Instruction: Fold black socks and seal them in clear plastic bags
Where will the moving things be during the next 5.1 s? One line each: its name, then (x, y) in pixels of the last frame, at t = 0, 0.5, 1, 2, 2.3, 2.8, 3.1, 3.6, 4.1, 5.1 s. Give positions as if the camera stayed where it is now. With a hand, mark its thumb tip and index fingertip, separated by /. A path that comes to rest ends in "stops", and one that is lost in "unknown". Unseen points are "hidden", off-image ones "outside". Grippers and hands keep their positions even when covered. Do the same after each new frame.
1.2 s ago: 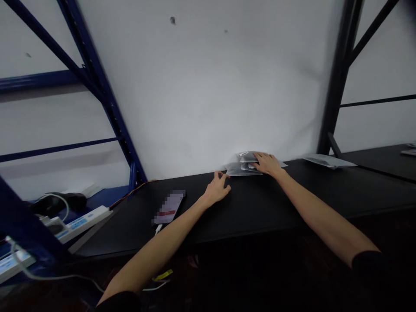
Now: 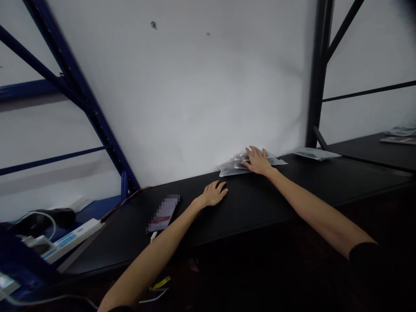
right hand: (242, 161)/(245, 148) (226, 188)/(225, 177) (228, 189)/(226, 182) stops

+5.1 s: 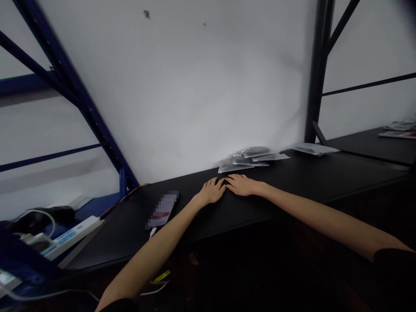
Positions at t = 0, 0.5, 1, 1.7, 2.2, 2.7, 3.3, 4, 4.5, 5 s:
clear plastic bag: (255, 152) (255, 152) (255, 152) (258, 152) (258, 152) (231, 161) (230, 162) (230, 161) (231, 160) (229, 163)
black socks: (256, 151) (256, 151) (256, 151) (257, 150) (256, 151) (229, 162) (229, 162) (228, 162) (229, 160) (228, 164)
left hand: (226, 185)/(224, 179) (226, 185)/(224, 179) (226, 185)/(224, 179) (226, 185)/(224, 179) (226, 185)/(225, 178) (224, 170)/(225, 167) (221, 170)/(221, 171) (224, 172)/(223, 174) (221, 170)/(220, 173) (222, 173)/(228, 168)
right hand: (226, 186)/(224, 180) (226, 186)/(224, 180) (234, 168)/(229, 169) (258, 157)/(254, 149) (260, 153)/(253, 145) (237, 163)/(224, 159) (225, 169)/(223, 168) (237, 163)/(236, 162) (244, 158)/(243, 156) (245, 161)/(243, 161)

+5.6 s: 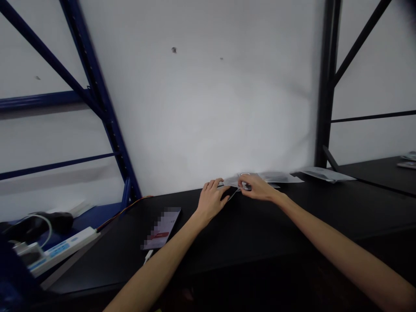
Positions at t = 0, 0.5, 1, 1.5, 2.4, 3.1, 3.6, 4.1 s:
clear plastic bag: (234, 184) (233, 190) (235, 191) (268, 199) (300, 205) stops
black socks: (231, 188) (226, 192) (221, 190) (218, 186) (223, 186) (250, 202) (248, 200) (256, 203)
left hand: (228, 196)/(230, 187) (224, 196)/(227, 189) (213, 187)/(215, 188) (211, 182)/(214, 186) (224, 187)/(223, 184) (230, 195)/(228, 186) (213, 188)/(213, 178) (225, 201)/(226, 191)
right hand: (243, 189)/(241, 189) (235, 200)/(230, 189) (239, 186)/(242, 190) (283, 198)/(267, 197) (225, 192)/(222, 175) (255, 197)/(253, 195) (263, 193)/(250, 186) (264, 192)/(255, 188)

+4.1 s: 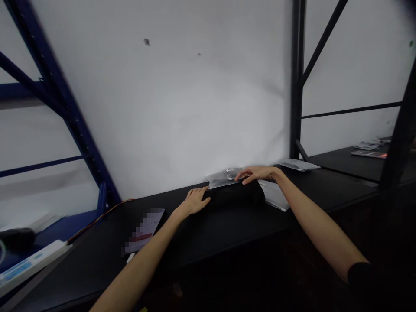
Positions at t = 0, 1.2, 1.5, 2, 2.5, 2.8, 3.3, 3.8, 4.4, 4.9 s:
clear plastic bag: (274, 193) (274, 193) (274, 193) (281, 191) (289, 189) stops
black socks: (234, 196) (230, 200) (227, 213) stops
clear plastic bag: (258, 170) (258, 170) (258, 170) (258, 170) (257, 171) (257, 171) (237, 170) (228, 177) stops
black socks: (255, 170) (255, 170) (255, 170) (255, 170) (248, 170) (243, 170) (235, 170) (225, 179) (222, 182) (224, 180)
left hand: (210, 198)/(210, 188) (202, 186)/(204, 193) (217, 203)/(220, 195) (217, 208)/(218, 197) (219, 210)/(220, 199) (219, 210)/(220, 199) (213, 186)/(217, 180) (213, 189)/(213, 188) (211, 183)/(209, 186) (208, 181)/(206, 183)
right hand: (244, 185)/(236, 182) (245, 177)/(245, 179) (258, 193)/(258, 189) unknown

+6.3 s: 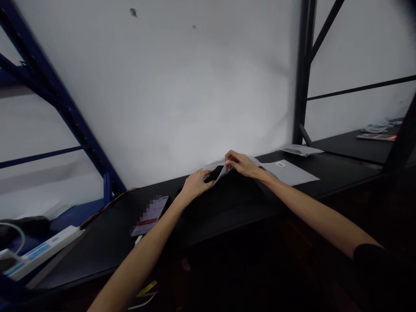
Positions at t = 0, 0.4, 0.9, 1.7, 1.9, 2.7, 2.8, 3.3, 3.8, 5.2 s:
clear plastic bag: (224, 169) (224, 169) (220, 168) (272, 174) (284, 176) (292, 182) (294, 179) stops
black socks: (216, 173) (215, 172) (199, 154) (215, 178) (216, 178) (213, 178) (213, 178) (218, 179) (217, 175) (226, 183)

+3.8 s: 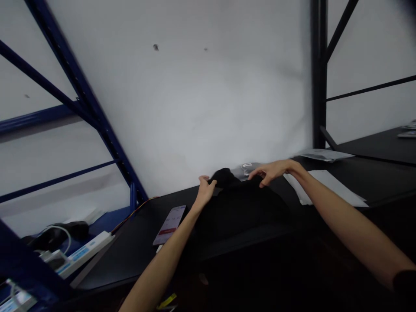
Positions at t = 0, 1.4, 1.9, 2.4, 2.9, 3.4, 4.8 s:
black socks: (233, 183) (242, 191) (240, 181) (239, 186) (237, 171) (238, 172) (242, 203)
left hand: (215, 180)/(210, 175) (219, 191)/(220, 182) (213, 178)/(217, 174) (212, 174)/(215, 169) (207, 170)/(208, 168) (201, 167)/(202, 166) (213, 202)/(216, 202)
right hand: (259, 189)/(247, 182) (260, 181)/(260, 181) (264, 175)/(253, 172) (256, 173)/(260, 177) (259, 150)/(256, 147) (260, 150)/(260, 148) (266, 181)/(266, 188)

